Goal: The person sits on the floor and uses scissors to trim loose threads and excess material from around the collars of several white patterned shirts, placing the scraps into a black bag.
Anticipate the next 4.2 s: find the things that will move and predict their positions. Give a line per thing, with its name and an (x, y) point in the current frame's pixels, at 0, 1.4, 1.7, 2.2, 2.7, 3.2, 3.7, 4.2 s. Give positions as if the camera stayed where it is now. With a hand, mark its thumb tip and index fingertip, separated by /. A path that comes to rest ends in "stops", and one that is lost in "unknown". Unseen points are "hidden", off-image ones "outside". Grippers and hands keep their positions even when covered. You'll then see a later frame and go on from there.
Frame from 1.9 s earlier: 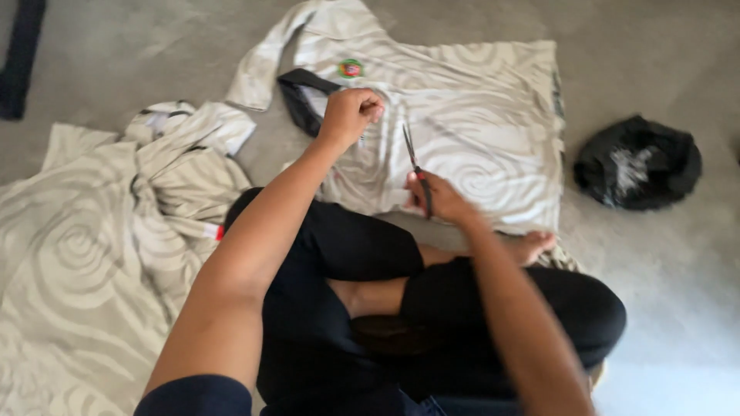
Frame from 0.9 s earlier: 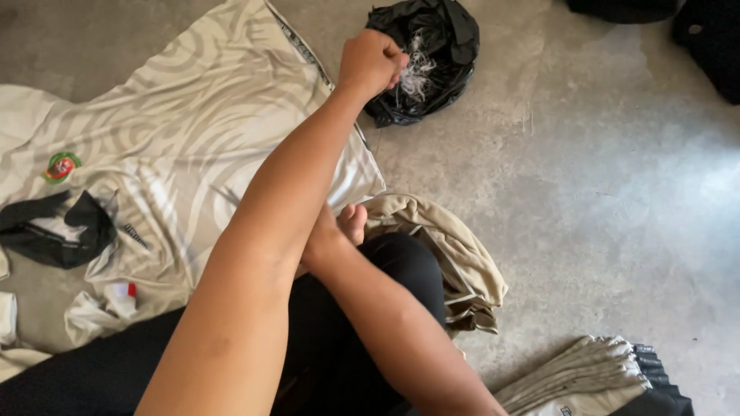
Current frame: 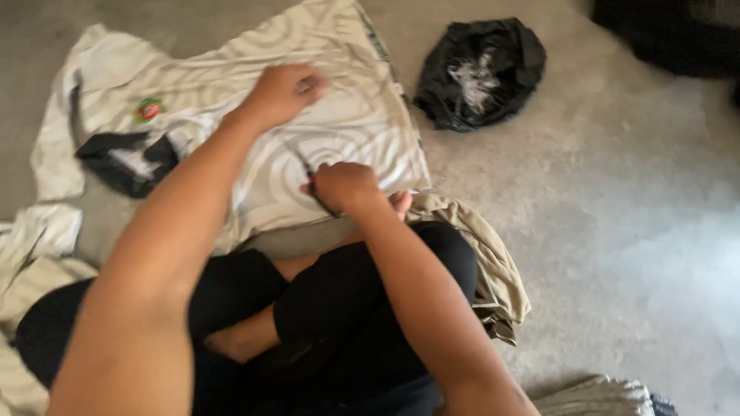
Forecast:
red-handled scissors: (313, 180) (310, 185) (316, 185) (317, 184) (321, 185) (322, 180) (402, 152) (438, 177)
white patterned shirt with black collar: (249, 98) (242, 130) (236, 135) (247, 136) (253, 132) (245, 132) (227, 146) (242, 144)
left hand: (320, 91)/(325, 86) (115, 188)/(116, 182) (109, 208)/(111, 201) (105, 204)/(88, 210) (105, 203)/(84, 201) (92, 189)/(56, 193) (184, 227)/(179, 222) (201, 258)/(199, 244)
right hand: (302, 183)/(326, 183) (301, 201)/(322, 181) (309, 201)/(328, 180) (309, 202)/(332, 179) (313, 201)/(334, 178) (322, 194)/(334, 173) (389, 166)/(417, 151) (432, 196)/(454, 179)

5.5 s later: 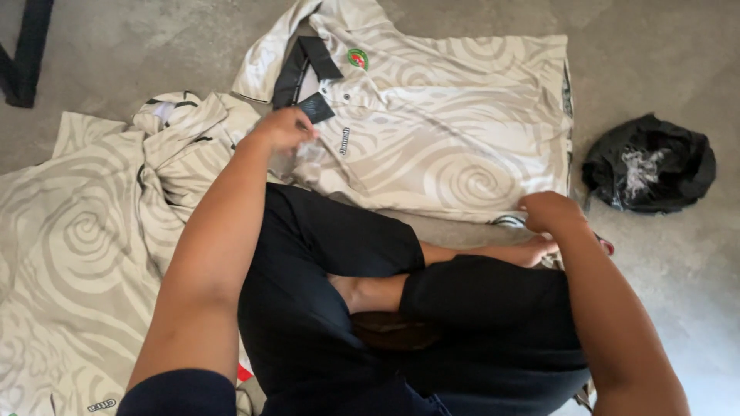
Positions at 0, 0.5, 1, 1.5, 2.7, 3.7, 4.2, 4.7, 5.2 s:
white patterned shirt with black collar: (428, 121) (435, 128) (457, 129) (466, 133) stops
left hand: (314, 139)/(312, 129) (330, 109)/(317, 104) (395, 153)/(390, 119) (392, 160)/(405, 139) (369, 144)/(365, 135) (385, 137)/(389, 120) (386, 121)/(385, 121) stops
right hand: (531, 218)/(522, 207) (481, 203)/(480, 191) (413, 150)/(414, 138) (404, 153)/(422, 140) (424, 150)/(424, 143) (432, 146)/(433, 145) (427, 148)/(427, 145) (427, 149)/(426, 148) (436, 158)/(444, 153)

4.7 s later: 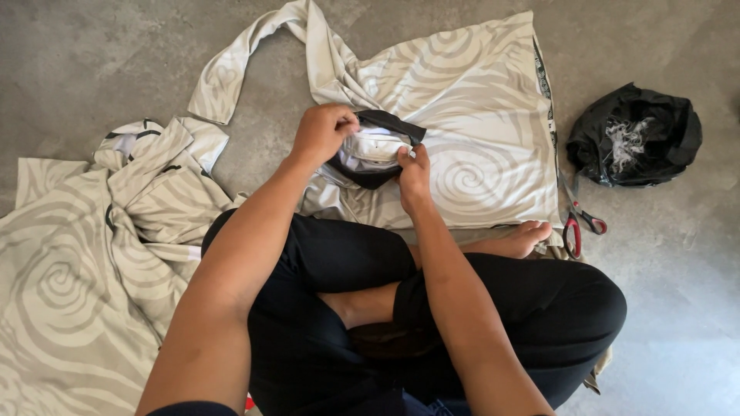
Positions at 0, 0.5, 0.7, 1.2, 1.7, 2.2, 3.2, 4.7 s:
red-handled scissors: (575, 214) (575, 214) (575, 214) (579, 215) (590, 218) (464, 172) (394, 166) (431, 188)
white patterned shirt with black collar: (437, 127) (439, 125) (439, 133) (433, 128) (429, 131) (431, 121) (434, 125) (452, 106)
left hand: (357, 130)/(355, 126) (355, 126)/(354, 122) (361, 129)/(359, 126) (360, 136)/(358, 131) (358, 127)/(356, 126) (357, 124)/(354, 122) (356, 126)/(353, 123) (475, 143)/(476, 145)
right hand: (405, 146)/(404, 145) (414, 155)/(423, 149) (462, 167)/(464, 153) (577, 229)/(595, 208) (592, 231)/(604, 216) (478, 195)/(484, 169) (409, 180)/(412, 166) (434, 199)/(440, 192)

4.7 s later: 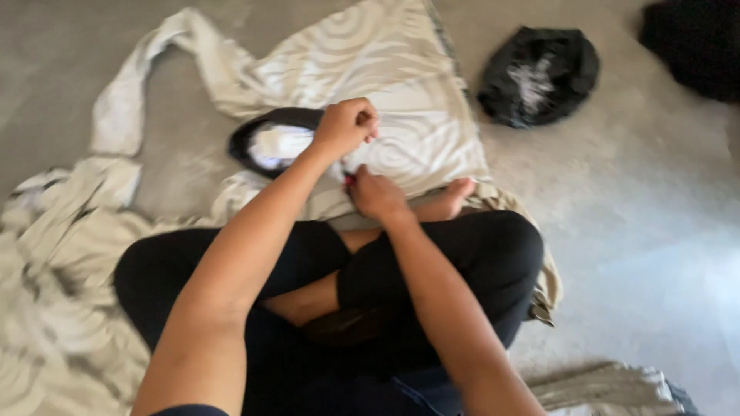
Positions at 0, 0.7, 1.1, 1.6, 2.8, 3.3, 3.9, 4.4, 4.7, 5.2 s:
red-handled scissors: (348, 176) (335, 145) (329, 148) (330, 134) (292, 172) stops
white patterned shirt with black collar: (364, 92) (364, 92) (364, 92) (364, 92) (355, 108) stops
black plastic bag of scraps: (538, 76) (538, 76) (529, 74) (529, 110) stops
left hand: (373, 121)/(374, 123) (533, 70)/(543, 67) (505, 128)/(511, 117) (456, 126)/(468, 112) (251, 140)/(256, 139) (242, 134)/(247, 137) stops
right hand: (352, 185)/(360, 177) (447, 162)/(452, 160) (441, 167)/(446, 167) (379, 153)/(387, 153) (313, 191)/(314, 171) (317, 190)/(319, 170) stops

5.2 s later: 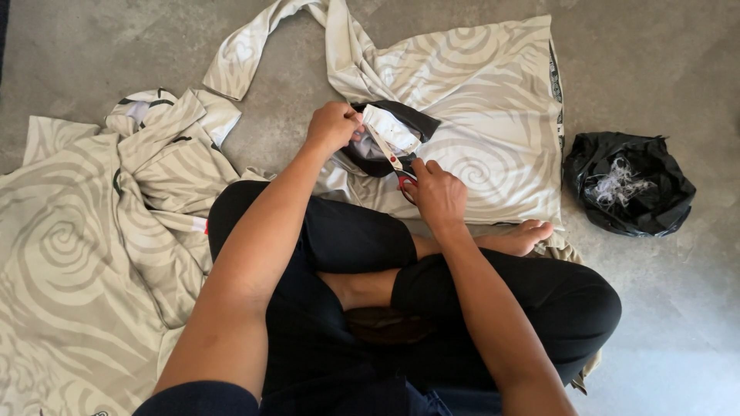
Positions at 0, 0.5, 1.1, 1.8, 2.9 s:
left hand: (360, 116)/(359, 121) (351, 114)/(352, 114) (357, 114)/(360, 111) (360, 111)/(361, 112) (363, 113)/(366, 107)

